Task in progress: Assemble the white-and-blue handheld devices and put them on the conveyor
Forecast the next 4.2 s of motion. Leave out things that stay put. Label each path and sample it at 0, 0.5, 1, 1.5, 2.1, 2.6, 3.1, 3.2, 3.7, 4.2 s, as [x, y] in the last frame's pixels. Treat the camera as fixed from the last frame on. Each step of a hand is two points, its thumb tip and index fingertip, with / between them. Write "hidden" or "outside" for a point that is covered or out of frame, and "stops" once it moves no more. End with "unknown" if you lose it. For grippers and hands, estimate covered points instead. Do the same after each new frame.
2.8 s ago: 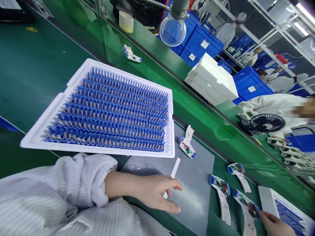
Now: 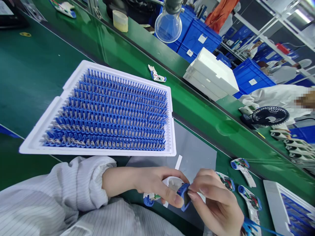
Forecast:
white-and-blue handheld device: [172, 190] [174, 186] [174, 180] [175, 180] [178, 180] [197, 183] hidden hidden hidden hidden
white-and-blue handheld device: [156, 75] [156, 75] [156, 75] [156, 75] [156, 75] [156, 75] [156, 75] [156, 75] [189, 87] hidden
left hand: [186, 210]/[189, 190] [183, 186]/[190, 181] [184, 221]/[185, 175] [178, 201]/[182, 176] [186, 195]/[186, 178] [186, 203]/[185, 170] [184, 200]/[186, 186] [183, 200]/[185, 187] [177, 185]/[183, 180] [183, 191]/[180, 155]
right hand: [196, 190]/[200, 195] [194, 196]/[192, 203] [185, 193]/[177, 188] [184, 194]/[176, 189] [190, 187]/[191, 178] [225, 199]/[224, 195] unknown

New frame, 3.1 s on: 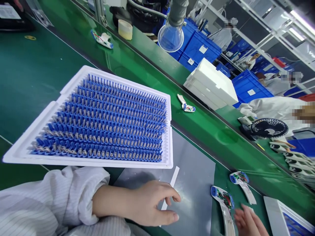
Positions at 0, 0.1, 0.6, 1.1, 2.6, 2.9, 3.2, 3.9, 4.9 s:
white-and-blue handheld device: [186, 106] [186, 106] [189, 102] [190, 168] [135, 217] [139, 219] [147, 214] [151, 207] [160, 194]
left hand: [178, 221]/[181, 204] [177, 221]/[180, 204] [171, 200]/[179, 194] [178, 211]/[176, 167] [177, 212]/[176, 192] [175, 230]/[176, 203] outside/[178, 205] outside/[177, 192] [174, 218]/[175, 187]

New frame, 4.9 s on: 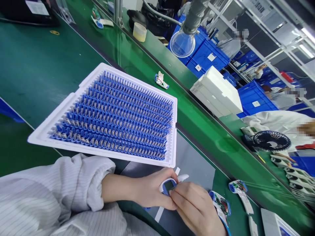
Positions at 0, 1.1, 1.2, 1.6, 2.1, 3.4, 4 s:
white-and-blue handheld device: [168, 187] hidden hidden hidden [225, 188] stops
white-and-blue handheld device: [161, 81] [161, 81] [161, 81] [179, 88] [182, 170] [172, 198] [169, 203]
right hand: [178, 202]/[170, 196] [184, 106]/[185, 103] [182, 102]/[182, 99] [186, 104]/[188, 105] [188, 197]/[187, 177] [186, 206]/[180, 198] [188, 202]/[188, 206]

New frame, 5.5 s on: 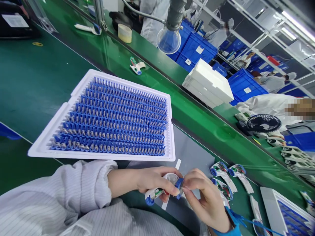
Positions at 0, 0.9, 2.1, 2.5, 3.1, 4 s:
white-and-blue handheld device: [167, 186] [171, 182] hidden hidden hidden [253, 207]
white-and-blue handheld device: [137, 66] [137, 66] [137, 66] [156, 65] [206, 82] [179, 170]
left hand: [180, 196]/[182, 183] [180, 205]/[180, 180] [182, 201]/[181, 193] unknown
right hand: [188, 187]/[187, 192] [180, 193]/[174, 188] [217, 131]/[218, 128] [163, 90]/[163, 87] [193, 129]/[191, 127] [177, 180]/[174, 174]

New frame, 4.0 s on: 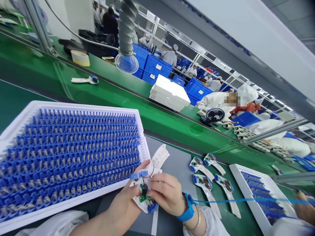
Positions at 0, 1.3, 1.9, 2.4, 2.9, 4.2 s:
white-and-blue handheld device: [148, 184] [136, 208] [134, 198] [133, 203] [134, 204] [142, 192]
left hand: [139, 183]/[147, 161] outside/[163, 192] [143, 207]/[155, 190] [148, 219]/[158, 196] [152, 218]/[158, 197] [153, 213]/[157, 185]
right hand: [151, 194]/[147, 188] [160, 204]/[151, 200] [162, 205]/[155, 209] [163, 192]/[164, 203] [161, 195]/[160, 200] [160, 195]/[155, 196]

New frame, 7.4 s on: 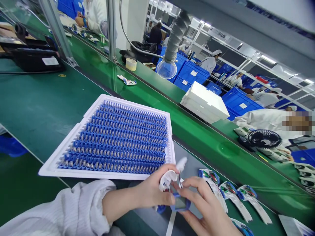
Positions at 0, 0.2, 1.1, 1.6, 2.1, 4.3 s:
white-and-blue handheld device: [172, 184] [166, 208] [168, 201] [169, 200] [170, 197] [258, 228]
left hand: [175, 207]/[178, 177] [174, 211]/[190, 202] [180, 212]/[182, 195] [182, 217]/[183, 200] [181, 210]/[182, 194] outside/[187, 213]
right hand: [184, 204]/[177, 193] [187, 215]/[179, 200] [188, 210]/[182, 207] [187, 200]/[190, 207] [188, 202]/[189, 210] [244, 188]/[241, 184]

